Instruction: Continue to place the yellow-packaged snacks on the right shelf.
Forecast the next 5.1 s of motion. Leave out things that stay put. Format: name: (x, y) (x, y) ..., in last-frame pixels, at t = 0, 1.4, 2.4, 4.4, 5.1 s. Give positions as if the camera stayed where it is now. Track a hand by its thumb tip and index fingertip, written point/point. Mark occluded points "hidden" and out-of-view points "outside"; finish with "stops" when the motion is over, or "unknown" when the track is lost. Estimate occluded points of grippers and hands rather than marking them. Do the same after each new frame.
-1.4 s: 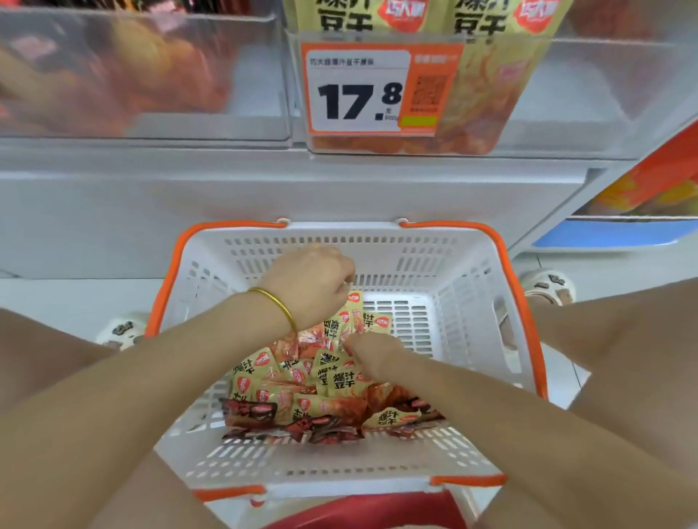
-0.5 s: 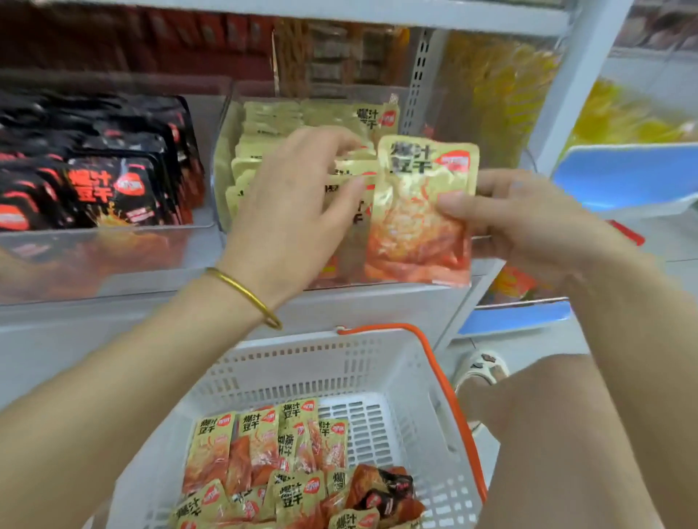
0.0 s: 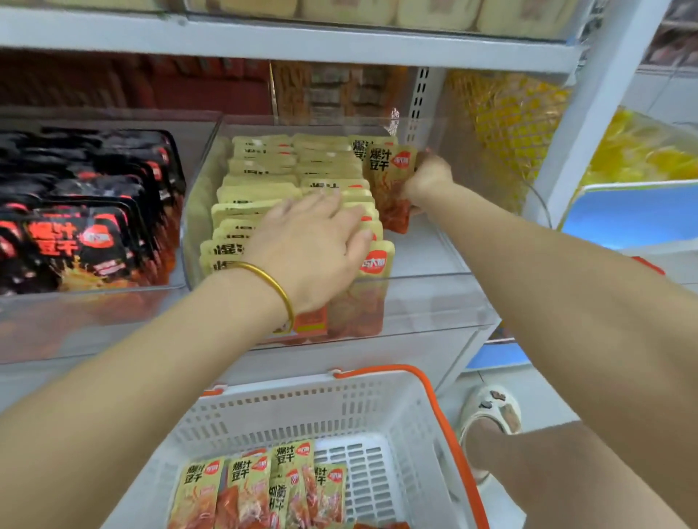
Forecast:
yellow dried tofu packet: (389, 185) hidden (364, 173) hidden hidden
yellow dried tofu packet: hidden outside (410, 270) hidden (366, 178)
yellow dried tofu packet: hidden hidden outside outside (267, 471)
left hand: (369, 223)/(366, 197) (258, 445)/(262, 442) (356, 249)/(355, 213) (256, 431)/(266, 425) (286, 413)/(280, 414)
right hand: (396, 185)/(404, 169) outside/(304, 528) (427, 261)/(423, 256) outside (293, 421)/(296, 411)

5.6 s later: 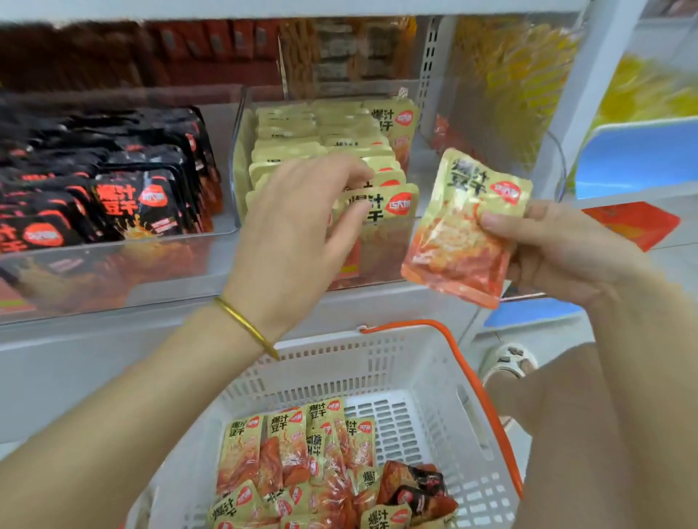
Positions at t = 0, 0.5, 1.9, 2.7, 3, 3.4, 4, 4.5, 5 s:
yellow dried tofu packet: (467, 228) (412, 146) hidden (398, 135) (398, 135) (398, 135) hidden hidden hidden
yellow dried tofu packet: (325, 453) (325, 453) (324, 444) (347, 406) (386, 309) (459, 129) (397, 144) (403, 141) (403, 141)
left hand: (368, 193)/(369, 166) (393, 161)/(380, 148) (292, 371)/(291, 367) (336, 402)/(335, 380) (378, 316)/(377, 310) (393, 139)/(376, 122) (385, 161)/(371, 146) (334, 335)/(338, 329) (283, 364)/(285, 367)
right hand: (490, 216)/(471, 207) (401, 148)/(420, 137) (320, 444)/(324, 430) (339, 371)/(334, 367) (402, 304)/(388, 288) (453, 149)/(464, 133) (407, 160)/(412, 160) (378, 313)/(395, 319) (341, 439)/(329, 416)

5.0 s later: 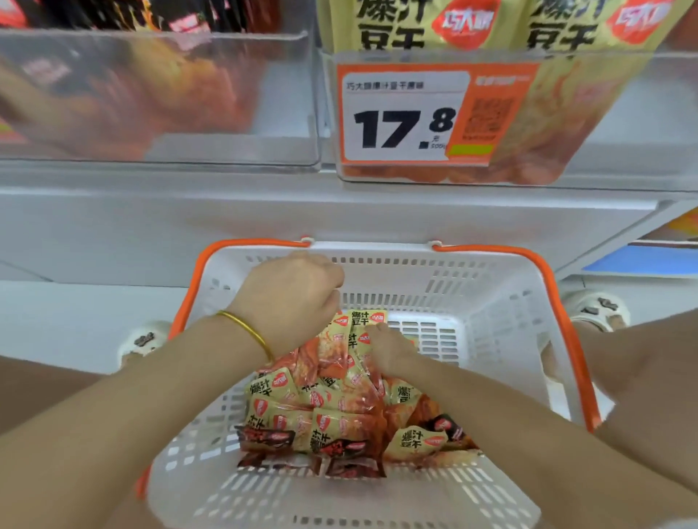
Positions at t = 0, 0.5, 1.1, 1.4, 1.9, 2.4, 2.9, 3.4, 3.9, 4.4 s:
yellow dried tofu packet: (365, 354) (363, 360) (487, 294) outside outside outside stops
yellow dried tofu packet: (369, 324) (369, 324) (369, 324) (369, 324) (369, 324) (369, 324) (369, 324) (357, 341) (405, 313) outside
left hand: (336, 274)/(336, 277) (336, 286)/(339, 284) (451, 254)/(451, 256) outside outside outside (349, 302)/(349, 292) (335, 304)/(330, 293) (397, 293)/(387, 264) outside
right hand: (379, 354)/(369, 329) (383, 341)/(373, 341) (494, 306)/(485, 266) outside outside outside (388, 345)/(398, 331) (358, 340)/(369, 335) (413, 304)/(400, 294) outside

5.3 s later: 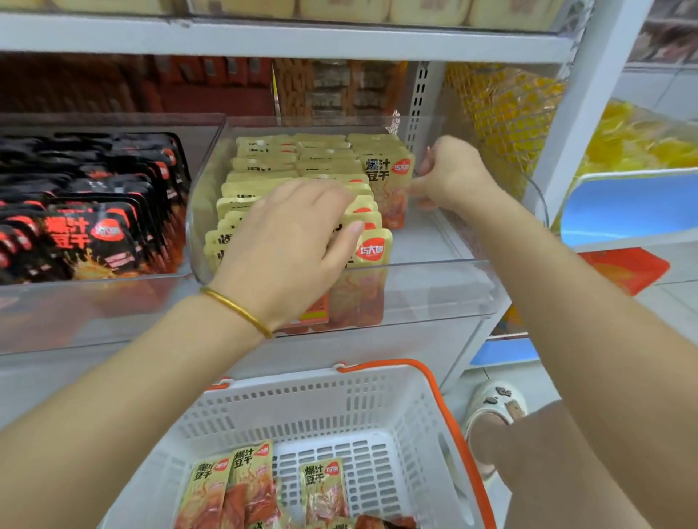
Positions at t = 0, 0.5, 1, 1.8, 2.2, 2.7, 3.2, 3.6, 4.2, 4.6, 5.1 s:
yellow dried tofu packet: (324, 490) (324, 490) (318, 498) (359, 377) (410, 206) (391, 191) (374, 224) (374, 224) (374, 224) (374, 224) hidden
yellow dried tofu packet: hidden outside outside outside outside outside outside outside (313, 490) (344, 405) (412, 205)
left hand: (366, 218)/(352, 197) (260, 454)/(264, 443) (259, 450)/(262, 432) (338, 315)/(332, 298) (364, 215)/(343, 226) (362, 214)/(355, 201) (280, 410)/(293, 396) (272, 444)/(281, 435) (289, 462)/(290, 435) (320, 368)/(311, 373) (356, 213)/(339, 214)
right hand: (400, 190)/(420, 177) (330, 477)/(335, 458) (325, 474)/(325, 475) (370, 372)/(358, 351) (405, 216)/(420, 199) (389, 208)/(404, 202) (334, 417)/(342, 422) (348, 517)/(348, 521) (317, 452)/(316, 454) (361, 406)/(348, 383) (407, 212)/(422, 195)

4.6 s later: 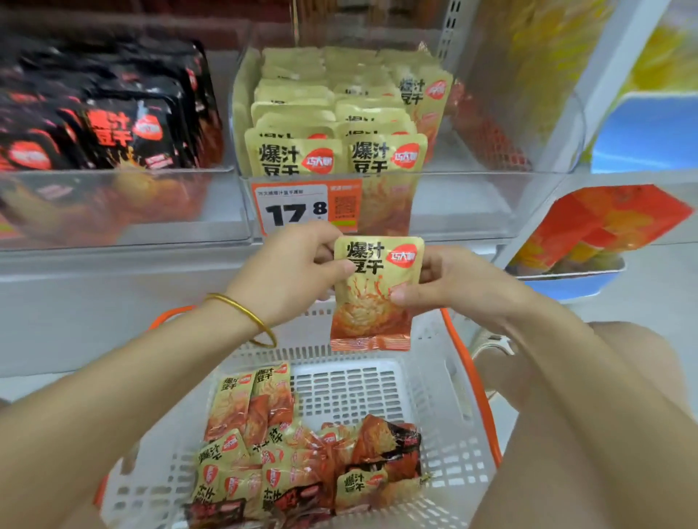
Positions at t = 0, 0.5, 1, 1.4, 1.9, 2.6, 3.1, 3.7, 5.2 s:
yellow dried tofu packet: (375, 292) (447, 120) (422, 117) (427, 102) (427, 102) (427, 102) (427, 102) (427, 102) hidden
yellow dried tofu packet: hidden hidden hidden hidden (339, 434) (335, 389) (326, 357) (522, 122) hidden
left hand: (354, 260)/(346, 264) (398, 107)/(374, 120) (391, 109)/(381, 110) (389, 126)/(391, 124) (285, 338)/(288, 336) (292, 357)/(292, 344) (310, 363)/(305, 353) (419, 118)/(407, 92) (281, 341)/(283, 331)
right hand: (390, 296)/(377, 278) (440, 127)/(456, 111) (418, 130)/(436, 126) (456, 117)/(471, 115) (346, 396)/(347, 394) (333, 375)/(338, 370) (357, 351)/(365, 332) (509, 132)/(510, 124) (340, 392)/(341, 386)

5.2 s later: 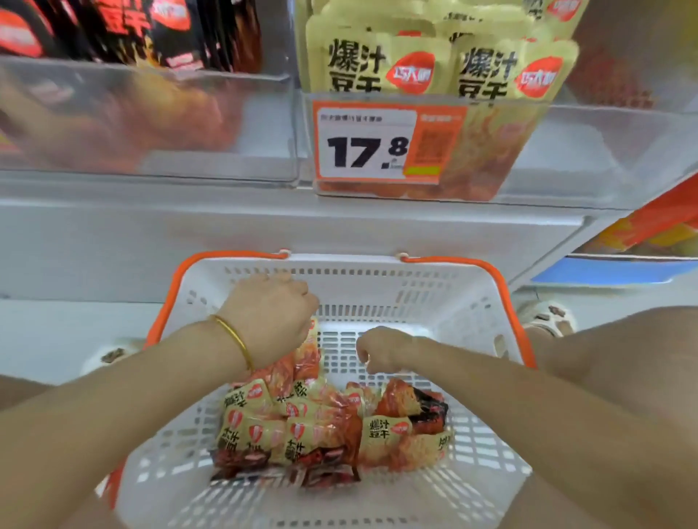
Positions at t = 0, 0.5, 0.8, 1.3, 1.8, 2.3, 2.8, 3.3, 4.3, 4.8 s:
yellow dried tofu packet: (318, 395) (319, 393) (324, 385) (374, 337) outside (541, 46) (551, 31) stops
yellow dried tofu packet: (305, 351) (305, 351) (305, 351) (305, 351) (305, 351) (305, 351) (305, 351) (305, 351) (339, 320) outside
left hand: (316, 311)/(317, 298) (313, 318)/(310, 310) (309, 324)/(305, 312) (353, 311)/(355, 304) outside (527, 30)/outside (558, 11)/outside (318, 300)/(315, 298) (325, 312)/(310, 287) (562, 28)/outside
right hand: (369, 365)/(369, 357) (326, 394)/(342, 392) (340, 380)/(345, 372) (388, 324)/(397, 311) outside (523, 74)/(548, 53) (562, 56)/(592, 31) (359, 334)/(368, 337) (352, 322)/(353, 315) outside

